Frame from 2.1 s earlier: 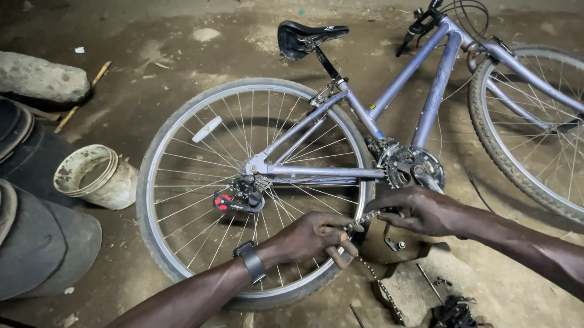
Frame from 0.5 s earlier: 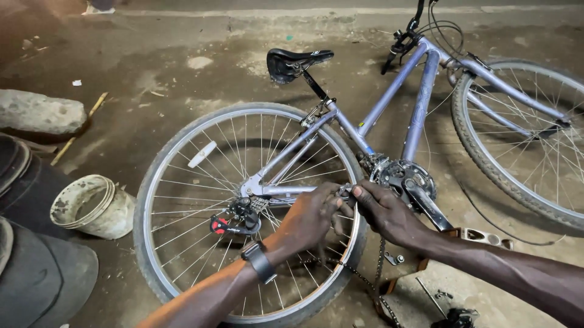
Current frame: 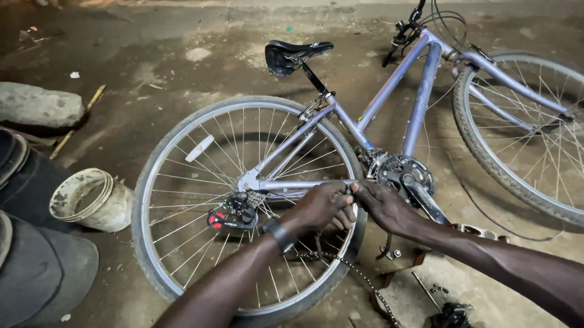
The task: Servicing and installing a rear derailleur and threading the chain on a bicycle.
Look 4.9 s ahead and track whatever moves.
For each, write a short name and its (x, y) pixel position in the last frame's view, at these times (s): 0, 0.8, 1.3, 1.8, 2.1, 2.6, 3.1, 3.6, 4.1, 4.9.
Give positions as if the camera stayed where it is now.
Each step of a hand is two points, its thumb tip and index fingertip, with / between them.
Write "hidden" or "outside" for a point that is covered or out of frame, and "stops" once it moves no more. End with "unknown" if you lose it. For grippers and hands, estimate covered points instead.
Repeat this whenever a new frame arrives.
metal bicycle chain: (349, 190) (355, 215) (357, 217) (359, 220) (360, 221) (350, 226) (344, 240) (347, 243) (349, 245) (346, 238)
left hand: (349, 198)/(351, 203) (359, 220)/(359, 220) (358, 225)/(358, 233) (361, 225)/(358, 230) (362, 227)/(357, 231) (350, 229)/(357, 228) (336, 246)/(344, 230) (335, 261)/(339, 243) (335, 263)/(336, 249) (328, 251)/(341, 240)
right hand: (353, 186)/(358, 209) (364, 212)/(368, 227) (366, 222)/(366, 224) (377, 227)/(375, 233) (379, 227)/(374, 230) (376, 225)/(363, 218) (381, 225)/(367, 217) (381, 240)/(370, 225) (385, 240)/(373, 230) (389, 230)/(377, 221)

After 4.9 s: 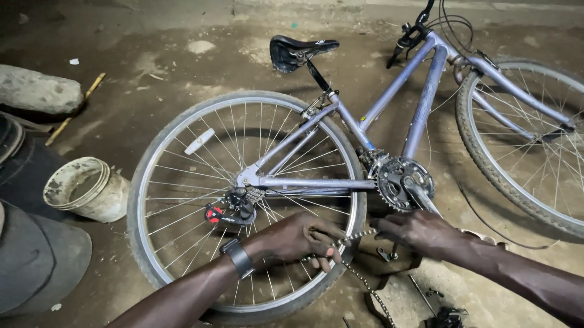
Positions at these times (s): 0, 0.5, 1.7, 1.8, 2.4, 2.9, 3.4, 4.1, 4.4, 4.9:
metal bicycle chain: (349, 240) (343, 233) (333, 205) (329, 201) (317, 211) (316, 215) (312, 214) (302, 211) stops
left hand: (331, 251)/(344, 240) (331, 237)/(343, 220) (299, 215)/(311, 210) (289, 206)/(302, 200) (270, 212)/(283, 202) (262, 210)/(275, 201) (251, 213)/(265, 205) (232, 204)/(240, 199) (231, 211)/(237, 207) (233, 210)/(239, 206)
right hand: (390, 233)/(379, 224) (377, 244)/(364, 225) (393, 200)/(384, 191) (391, 202)/(382, 193) (380, 213)/(378, 222) (386, 227)/(385, 239) (388, 221)/(384, 223) (392, 225)/(393, 236) (391, 217)/(387, 220) (393, 212)/(387, 215)

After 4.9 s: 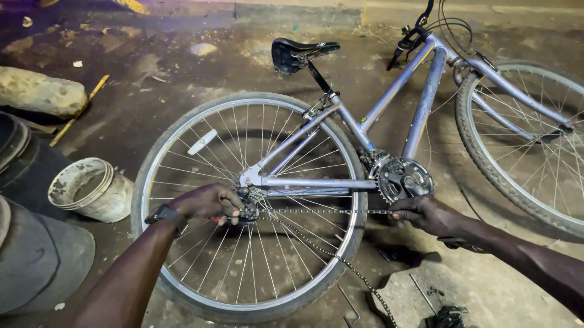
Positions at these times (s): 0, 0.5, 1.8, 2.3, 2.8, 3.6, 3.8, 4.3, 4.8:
metal bicycle chain: (301, 211) (315, 208) (332, 242) (332, 228) (333, 227) (328, 220) (324, 221) (334, 208) (343, 233)
left hand: (235, 214)/(241, 210) (246, 206)/(254, 201) (305, 252)/(315, 250) (301, 228)/(314, 225) (299, 226)/(311, 224) (285, 227)/(294, 233) (277, 237)/(289, 238) (295, 220)/(304, 224) (331, 231)/(346, 228)
right hand: (396, 213)/(390, 217) (409, 214)/(410, 223) (383, 237)/(381, 231) (382, 233)/(374, 226) (383, 231)/(373, 222) (405, 210)/(401, 203) (411, 210)/(400, 201) (400, 210)/(395, 200) (351, 246)/(346, 236)

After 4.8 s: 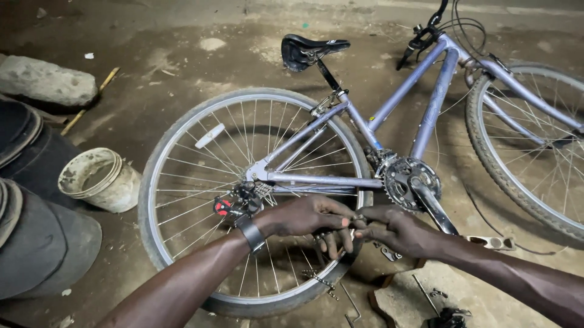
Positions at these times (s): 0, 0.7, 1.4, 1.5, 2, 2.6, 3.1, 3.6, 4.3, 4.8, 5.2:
metal bicycle chain: (354, 224) (348, 232) (350, 218) (349, 217) (359, 231) (357, 225) (355, 206) (354, 197) (350, 203) stops
left hand: (343, 221)/(357, 220) (304, 249)/(299, 253) (293, 231)/(313, 221) (292, 232)/(312, 222) (334, 241)/(351, 228) (298, 240)/(301, 243) (300, 215)/(296, 219) (287, 210)/(300, 203) (258, 207)/(266, 199) (254, 207)/(261, 201) (254, 202)/(261, 205)
right hand: (360, 238)/(355, 228) (400, 220)/(406, 220) (423, 208)/(411, 199) (423, 210)/(410, 198) (363, 247)/(353, 221) (400, 223)/(398, 217) (421, 204)/(404, 195) (436, 198)/(420, 181) (418, 209)/(420, 205) (423, 212)/(430, 207) (425, 210)/(429, 205)

